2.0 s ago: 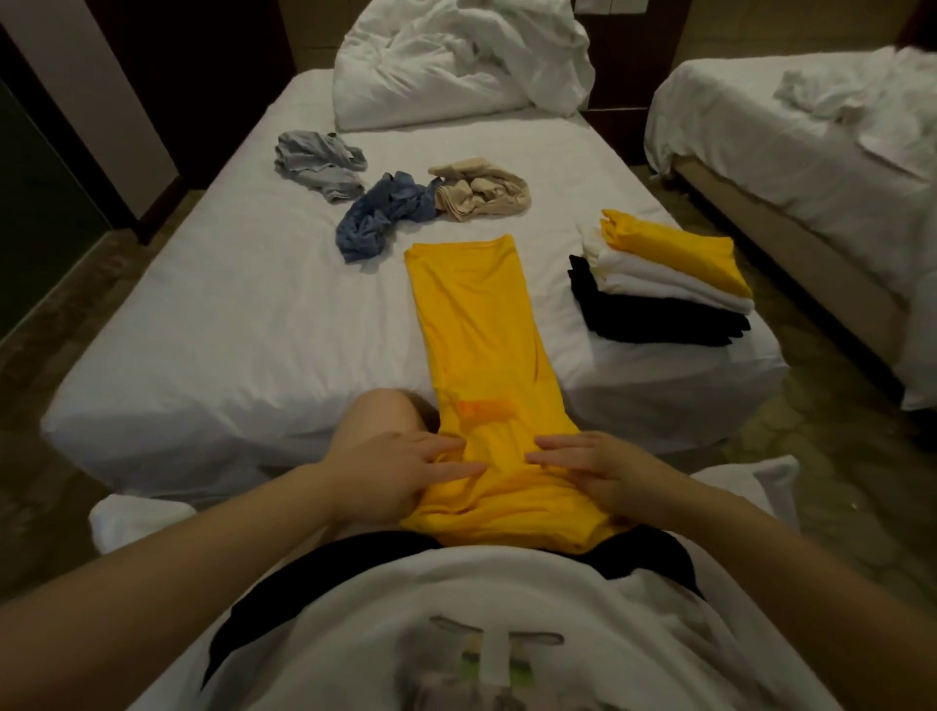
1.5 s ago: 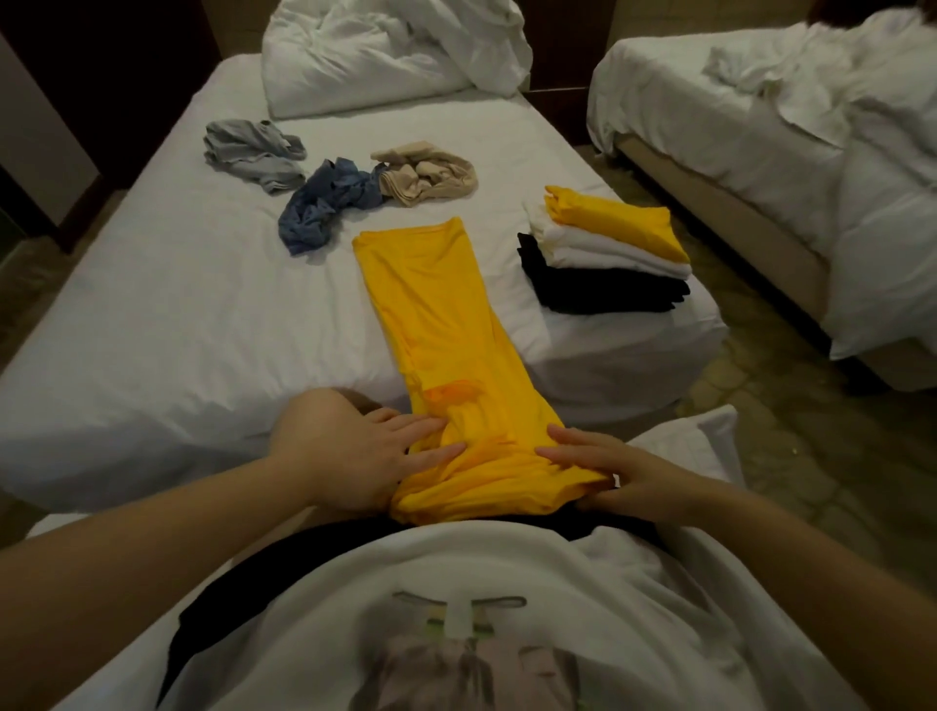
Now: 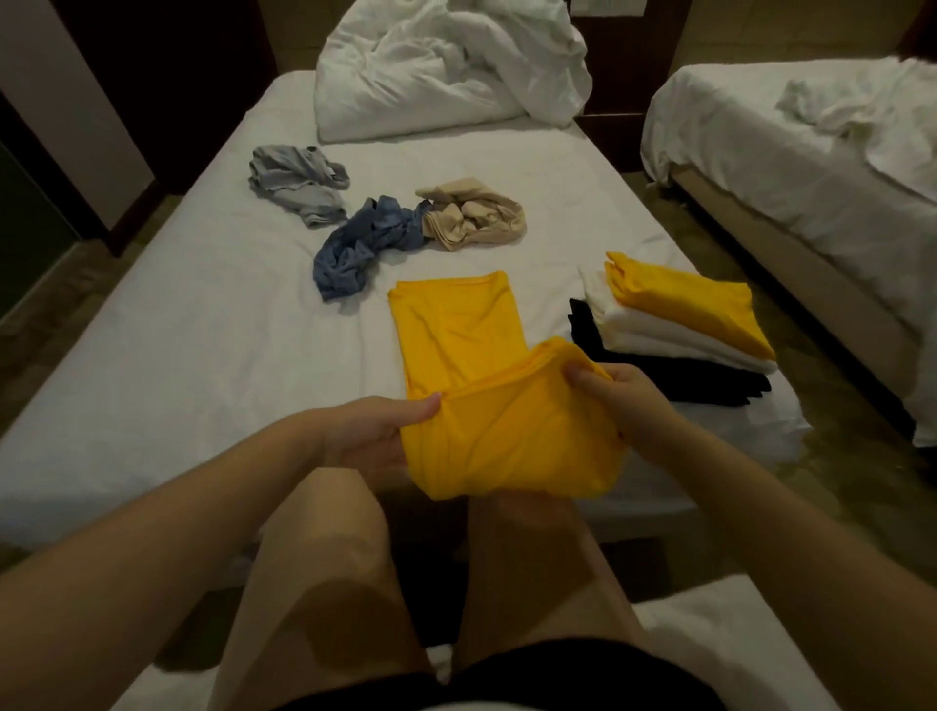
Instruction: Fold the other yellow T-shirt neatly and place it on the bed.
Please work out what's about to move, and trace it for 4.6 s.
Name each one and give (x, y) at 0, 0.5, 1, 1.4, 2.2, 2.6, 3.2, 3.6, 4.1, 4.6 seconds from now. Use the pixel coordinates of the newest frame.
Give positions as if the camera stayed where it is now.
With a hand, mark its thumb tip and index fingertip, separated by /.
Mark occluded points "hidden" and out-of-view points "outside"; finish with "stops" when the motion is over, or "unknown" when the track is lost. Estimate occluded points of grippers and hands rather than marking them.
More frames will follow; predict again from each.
yellow T-shirt: (498, 403) (475, 387) (470, 395) (468, 377) (465, 382) (472, 408) (462, 384) (462, 384) (463, 410) (457, 395)
left hand: (441, 410)/(464, 410) (402, 290)/(429, 313) (394, 283)/(419, 296) (432, 361)/(398, 365) (422, 439)/(403, 420) (418, 498)/(419, 446) (386, 414)/(383, 404) (390, 306)/(399, 317) (400, 306)/(396, 316) (427, 333)/(391, 304)
right hand: (565, 368)/(557, 392) (478, 279)/(480, 292) (487, 266)/(505, 255) (517, 373)/(524, 367) (533, 428)/(554, 449) (548, 468)/(553, 470) (531, 397)/(532, 386) (493, 334)/(510, 307) (507, 336)/(533, 319) (492, 342)/(519, 309)

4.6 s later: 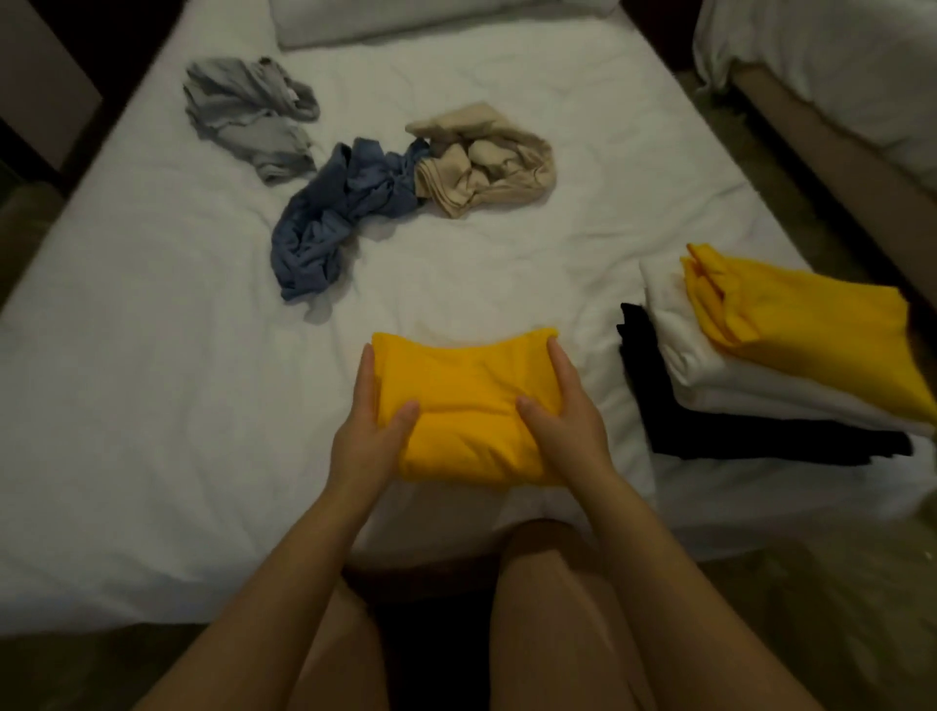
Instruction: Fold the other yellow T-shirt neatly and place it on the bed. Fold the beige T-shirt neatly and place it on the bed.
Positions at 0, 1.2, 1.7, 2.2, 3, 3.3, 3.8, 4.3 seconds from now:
yellow T-shirt: (466, 410) (723, 330) (758, 306) (769, 301) stops
beige T-shirt: (483, 160) (483, 160) (483, 160) (483, 160) (485, 163) (471, 199) (423, 194) (237, 248)
left hand: (418, 388)/(364, 337) (735, 318)/(706, 276) (712, 268)/(659, 222) (400, 250)/(369, 219) (418, 226)/(400, 201) (427, 265)/(416, 257) (362, 147)/(367, 171) unknown
right hand: (514, 391)/(553, 333) (832, 319)/(871, 281) (816, 304)/(826, 267) (483, 271)/(485, 256) (458, 207)/(461, 217) (445, 274)/(453, 297) (440, 103)/(468, 155) unknown

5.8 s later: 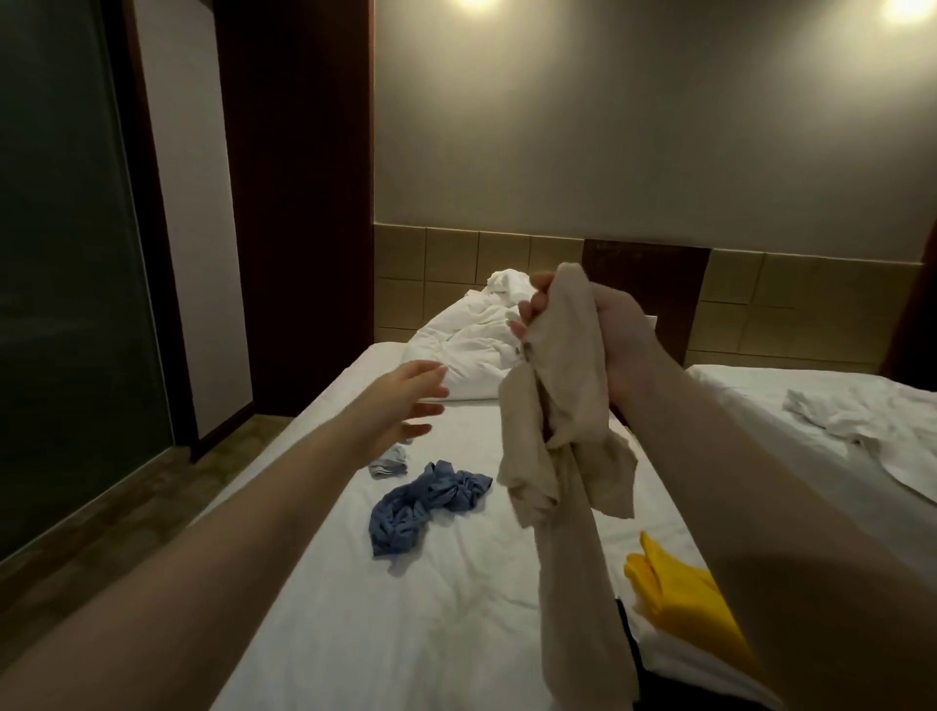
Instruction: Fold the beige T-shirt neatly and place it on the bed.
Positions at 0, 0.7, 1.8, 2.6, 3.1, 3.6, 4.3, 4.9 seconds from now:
beige T-shirt: (571, 469) (492, 537) (493, 593) (461, 559) (562, 498) (593, 511) (574, 498) (523, 502)
left hand: (447, 368)/(449, 369) (439, 358)/(457, 340) (401, 427)/(417, 442) (344, 391)/(353, 401) (426, 361)/(436, 383) (575, 390)/(584, 387) (452, 378)/(451, 395) (406, 302)/(416, 314)
right hand: (547, 286)/(532, 284) (592, 428)/(552, 405) (573, 421)/(569, 423) (591, 386)/(589, 395) (567, 239)/(571, 242) (582, 265)/(595, 270) (668, 275)/(675, 278) (684, 300)/(682, 306)

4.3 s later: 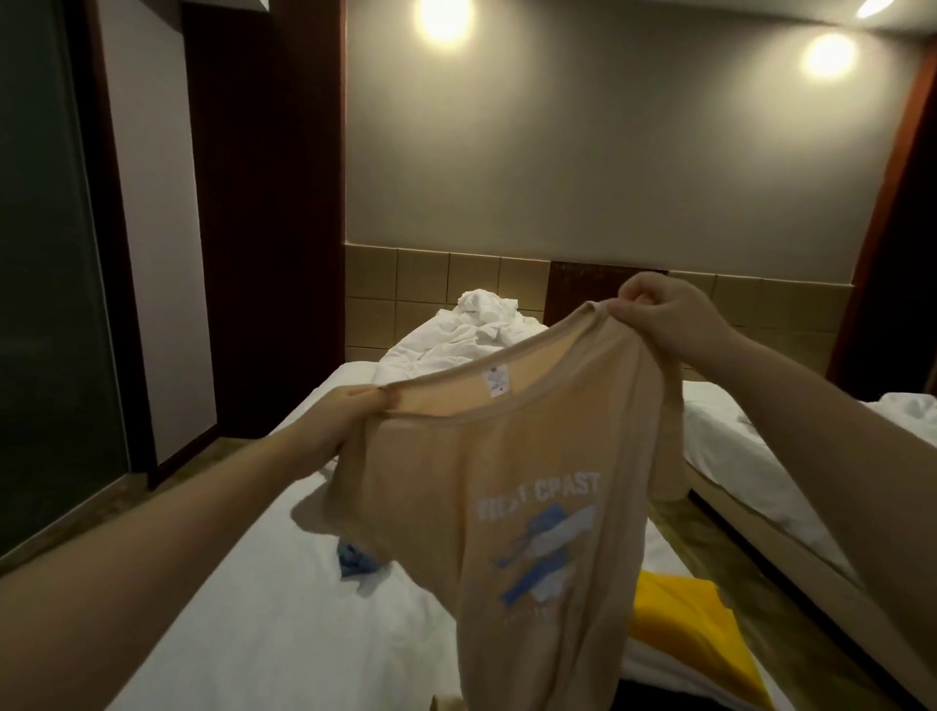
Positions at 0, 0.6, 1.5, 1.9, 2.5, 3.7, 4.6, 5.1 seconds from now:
beige T-shirt: (527, 506) (478, 510) (445, 594) (431, 641) (427, 651) (436, 557) (512, 426) (531, 455)
left hand: (412, 395)/(412, 412) (368, 326)/(376, 337) (395, 422)/(410, 428) (405, 483)/(422, 500) (408, 492)/(425, 503) (463, 389)/(485, 396) (484, 305)/(490, 321) (466, 390)/(457, 416)
right hand: (605, 301)/(611, 304) (615, 324)/(614, 329) (528, 436)/(521, 445) (434, 478)/(427, 514) (413, 497)/(404, 526) (466, 395)/(483, 401) (479, 248)/(491, 247) (544, 274)/(556, 275)

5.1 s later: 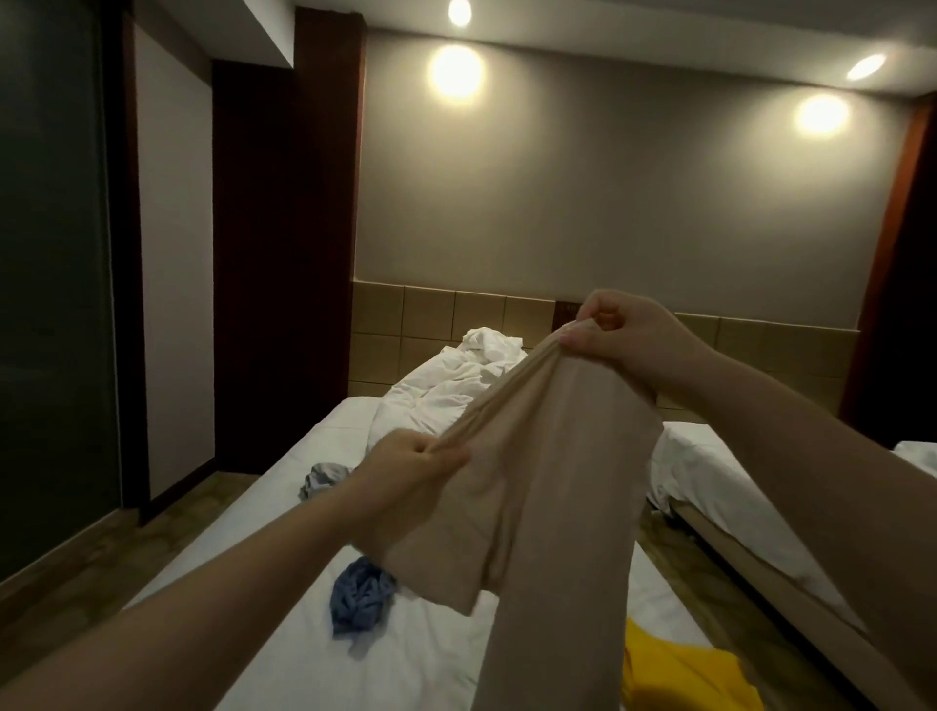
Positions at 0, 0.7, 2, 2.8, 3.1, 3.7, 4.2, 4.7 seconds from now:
beige T-shirt: (542, 520) (499, 550) (485, 569) (477, 620) (430, 631) (421, 637) stops
left hand: (473, 446)/(463, 473) (426, 411)/(417, 436) (415, 434)/(403, 456) (455, 440)/(465, 461) (474, 450)/(469, 461) (456, 448)/(459, 454) (452, 460)/(455, 468) (440, 455)/(441, 467)
right hand: (555, 331)/(568, 332) (585, 394)/(576, 390) (577, 409)/(571, 410) (499, 464)/(518, 436) (521, 540)/(517, 511) (473, 546)/(484, 552) (493, 554)/(479, 540) (509, 532)/(506, 510)

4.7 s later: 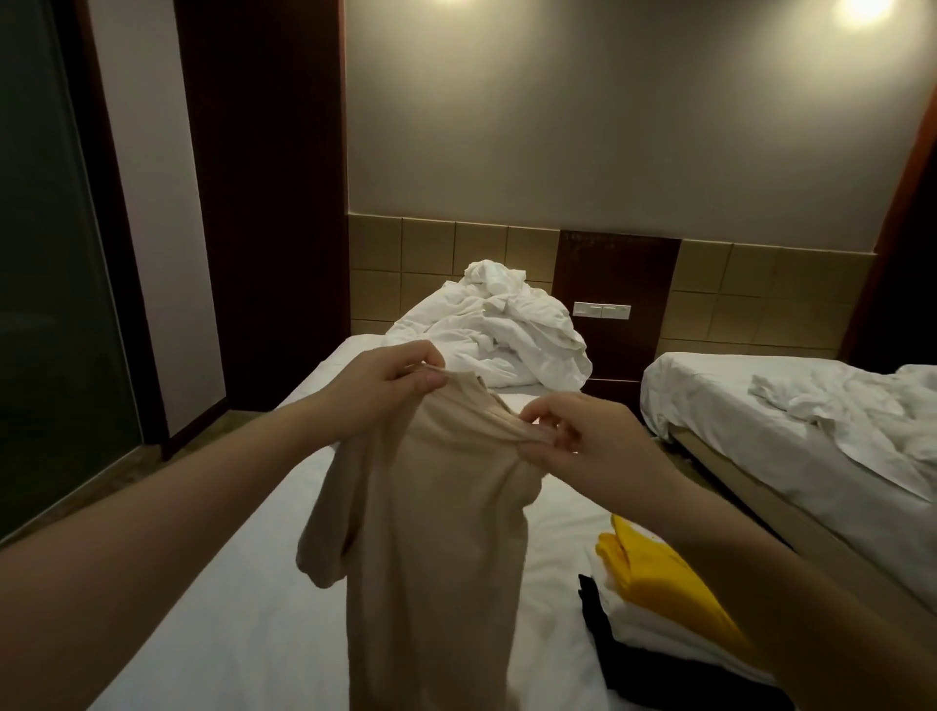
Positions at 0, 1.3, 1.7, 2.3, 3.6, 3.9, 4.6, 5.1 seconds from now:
beige T-shirt: (435, 535) (465, 523) (502, 472) (559, 438) (513, 472) (519, 370) (501, 569) outside
left hand: (445, 369)/(447, 381) (474, 360)/(465, 345) (468, 417)/(462, 413) (416, 277)/(413, 302) (408, 329)/(417, 331) (439, 269)/(446, 273) (393, 517)/(402, 518) outside
right hand: (516, 439)/(513, 419) (488, 350)/(504, 371) (501, 268)/(516, 284) (603, 263)/(591, 237) (560, 327)/(564, 325) (584, 247)/(583, 257) (566, 530)/(577, 538) outside

